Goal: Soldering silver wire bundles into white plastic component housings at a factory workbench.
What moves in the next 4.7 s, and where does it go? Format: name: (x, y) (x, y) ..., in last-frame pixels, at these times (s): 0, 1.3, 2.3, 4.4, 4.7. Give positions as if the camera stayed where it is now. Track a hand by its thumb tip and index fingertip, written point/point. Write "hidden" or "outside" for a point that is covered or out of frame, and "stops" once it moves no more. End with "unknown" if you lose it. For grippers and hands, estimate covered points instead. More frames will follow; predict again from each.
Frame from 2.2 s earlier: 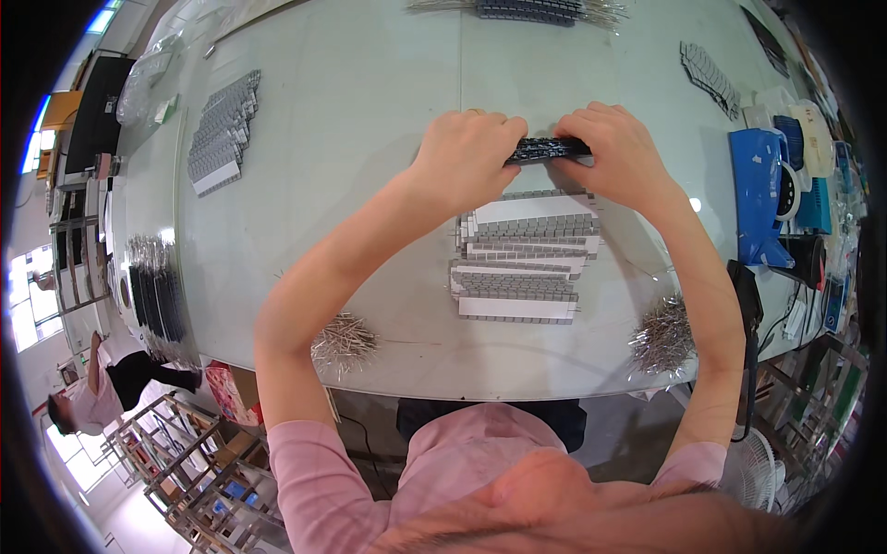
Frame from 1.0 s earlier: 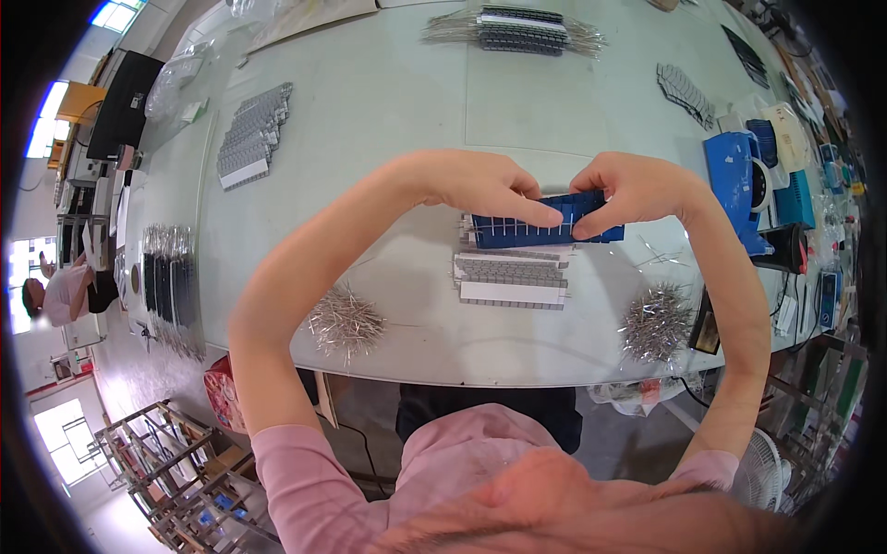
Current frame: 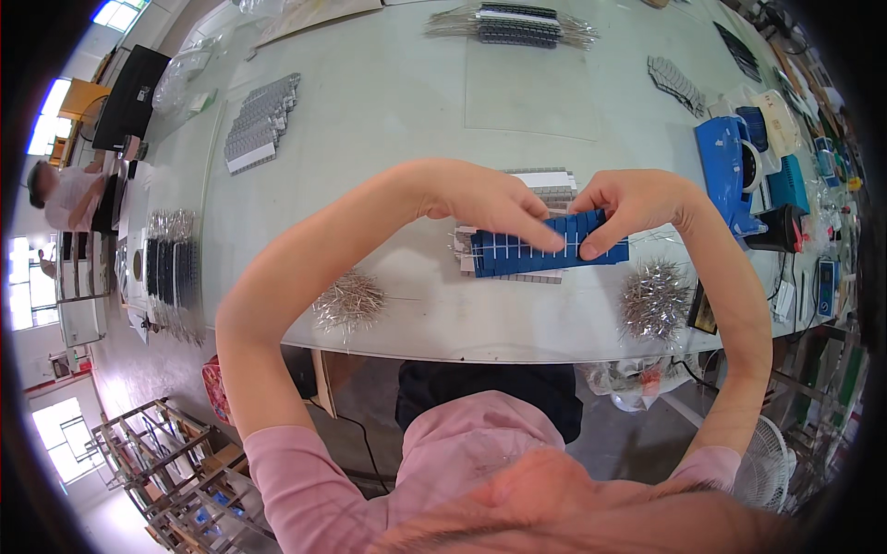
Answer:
stack of blue and grey solar cell strips: (546, 244) (535, 340) (510, 267) (528, 249) (520, 255)
grey solar cell strip with white band: (534, 180) (534, 180) (534, 180) (542, 162) (524, 287)
left hand: (565, 251)/(536, 254) (490, 333)/(509, 324) (492, 306)/(509, 246) (492, 274)/(499, 228) (472, 274)/(486, 224)
right hand: (586, 260)/(577, 250) (524, 329)/(501, 326) (528, 286)/(521, 261) (577, 174)/(576, 174) (562, 291)/(564, 281)

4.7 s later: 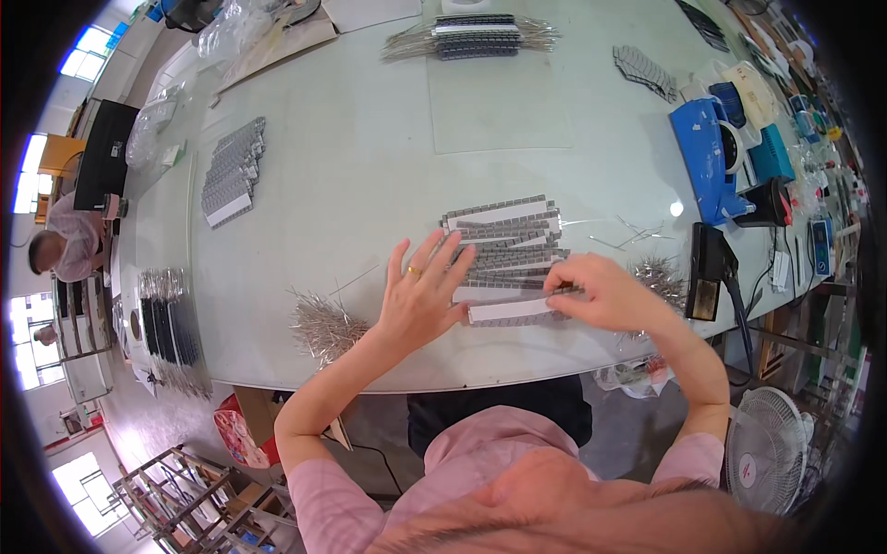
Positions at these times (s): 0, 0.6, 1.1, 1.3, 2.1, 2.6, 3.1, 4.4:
grey solar cell strip with white band: (516, 310) (519, 299) (518, 293) (508, 286) (510, 337) (501, 344) (498, 345) (505, 340)
blue-handled soldering iron: (736, 298) (736, 298) (736, 298) (736, 298) (740, 328) (644, 321) (615, 336) (601, 363)
left hand: (463, 301)/(470, 251) (502, 290)/(517, 246) (502, 313)/(503, 278) (490, 306)/(489, 273) (505, 367)/(509, 334) (597, 374)/(619, 336) (537, 381)/(556, 350) (502, 379)/(516, 349)
right hand: (554, 308)/(554, 298) (540, 297)/(544, 278) (561, 318)/(577, 281) (641, 314)/(661, 295) (739, 311)/(744, 312) (632, 335)/(644, 325) (601, 351)/(606, 347) (570, 376)/(590, 374)

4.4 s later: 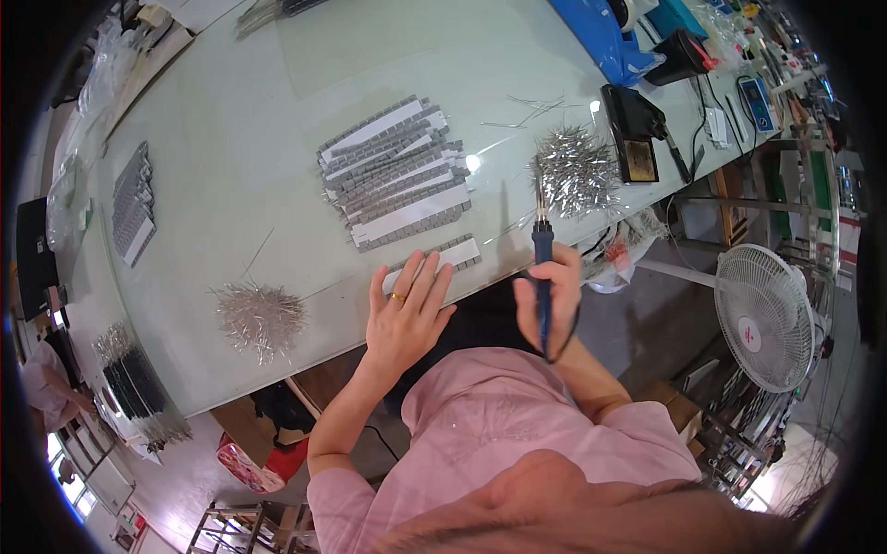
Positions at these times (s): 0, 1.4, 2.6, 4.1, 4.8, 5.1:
blue-handled soldering iron: (543, 253) (554, 291) (552, 288) (462, 313) stops
left hand: (446, 305)/(446, 267) (447, 309)/(449, 268) (373, 312)/(343, 283) unknown
right hand: (514, 277)/(533, 267) (542, 294)/(554, 285) (549, 292)/(562, 279) (457, 320)/(460, 307) (462, 314)/(466, 303) (460, 313)/(467, 303)

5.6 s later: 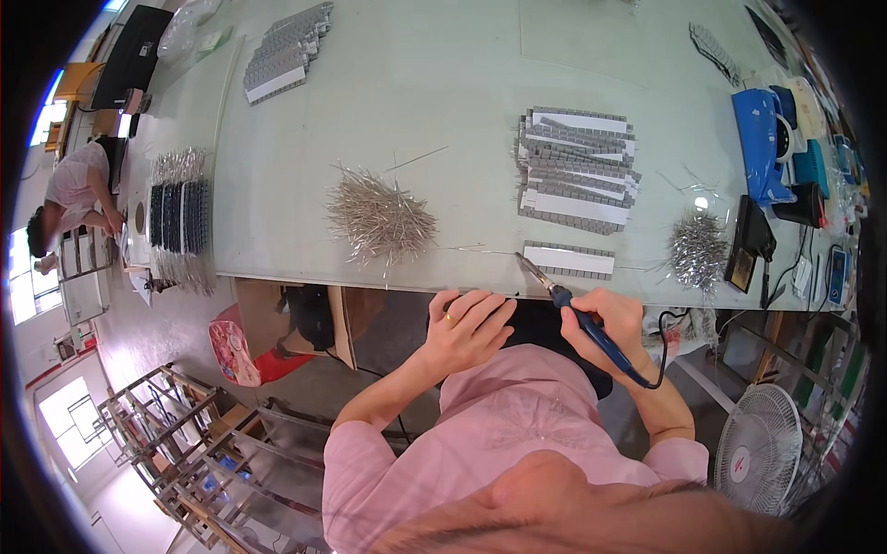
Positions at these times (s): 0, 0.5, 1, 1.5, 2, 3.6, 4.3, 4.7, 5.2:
grey solar cell strip with white band: (570, 260) (601, 265) (581, 253) (584, 283) (573, 30) (573, 40) stops
grey solar cell strip with white band: (575, 209) (575, 209) (575, 209) (575, 209) (575, 209) (588, 222) (586, 212) (586, 231) (571, 255)
blue-handled soldering iron: (572, 307) (653, 280) (651, 244) (692, 262) (673, 264) (663, 257) (667, 242) (668, 242) (676, 206)
left hand: (504, 325)/(510, 304) (578, 305)/(595, 257) (574, 292)/(585, 251) (565, 285)/(583, 271) (570, 36)/(578, 30) (572, 215)/(586, 197) (579, 207)/(599, 192) (574, 224)/(594, 199) (566, 249)/(582, 229)
right hand: (564, 310)/(577, 303) (658, 289)/(664, 285) (656, 260)/(661, 256) (698, 264)/(700, 263) (674, 261)/(680, 262) (658, 270)/(666, 262) (654, 252)/(672, 248) (656, 248)/(676, 247) (652, 242)/(670, 241)

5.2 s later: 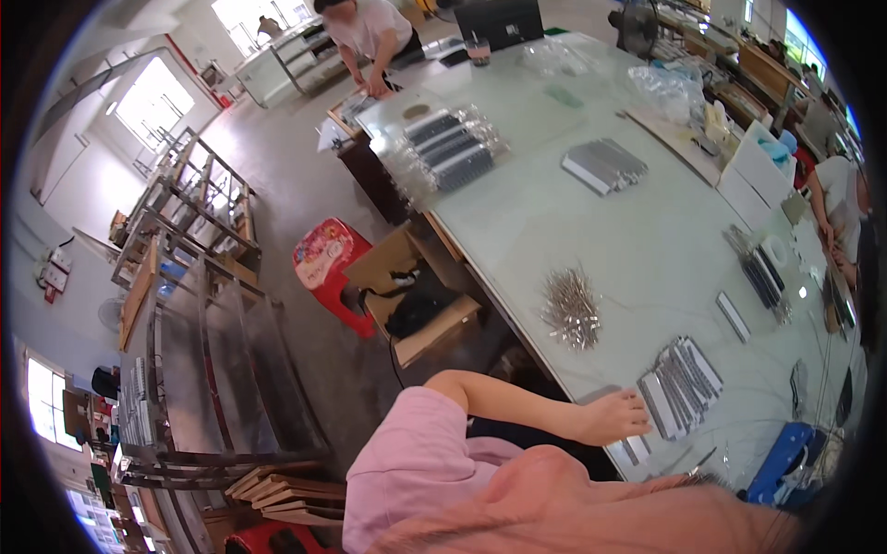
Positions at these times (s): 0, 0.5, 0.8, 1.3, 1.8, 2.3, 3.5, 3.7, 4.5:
blue-handled soldering iron: (696, 471) (647, 510) (656, 477) (647, 482) (628, 519) (629, 517) (626, 466) (622, 463) (629, 470)
left hand: (624, 433)/(646, 428) (592, 467)/(624, 446) (584, 450)/(616, 434) (584, 452)/(616, 437) (585, 452)/(615, 437) (585, 452)/(617, 438) (571, 421)/(596, 391) (572, 423)/(597, 393) (570, 456)/(591, 444)
right hand: (661, 484)/(672, 491) (650, 494)/(659, 499) (646, 471)/(660, 479) (637, 475)/(653, 486) (627, 518)/(637, 518) (629, 515)/(633, 515) (621, 467)/(635, 465) (616, 463)/(628, 462) (629, 467)/(635, 469)

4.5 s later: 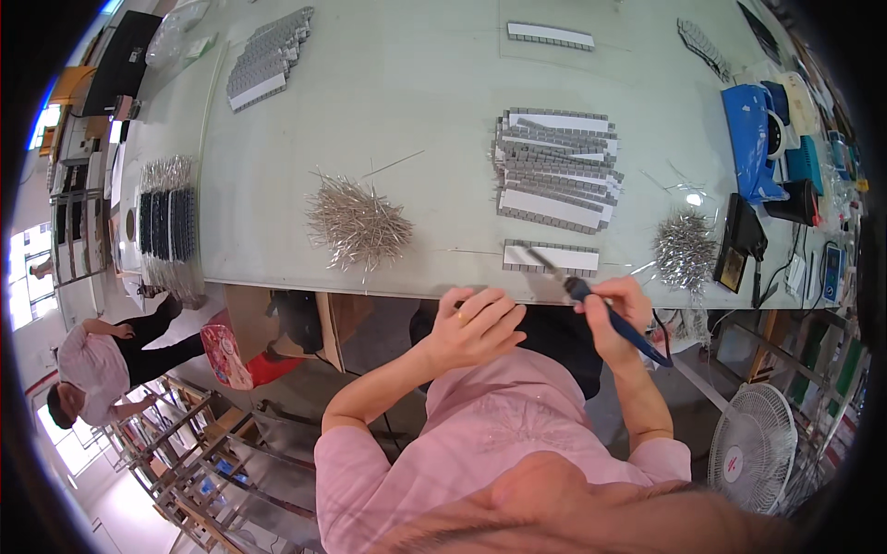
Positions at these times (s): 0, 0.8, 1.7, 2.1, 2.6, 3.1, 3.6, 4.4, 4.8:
grey solar cell strip with white band: (552, 258) (561, 303) (550, 34) stops
grey solar cell strip with white band: (550, 209) (550, 209) (550, 209) (551, 205) (555, 204) (540, 259) (543, 251) stops
blue-handled soldering iron: (588, 298) (675, 274) (659, 270) (657, 278) (644, 283) (614, 280) (638, 320) stops
left hand: (517, 329)/(522, 307) (532, 306)/(555, 293) (529, 220)/(563, 185) (533, 220)/(553, 193) (536, 215)/(556, 195) (526, 294)/(542, 262) (535, 301)/(550, 262) (511, 255)/(504, 203) (453, 238)/(427, 194)
right hand: (584, 295)/(592, 290) (677, 275)/(682, 272) (652, 277)/(666, 271) (645, 282)/(662, 276) (626, 284)/(648, 283) (596, 282)/(620, 275) (638, 321)/(644, 316) stops

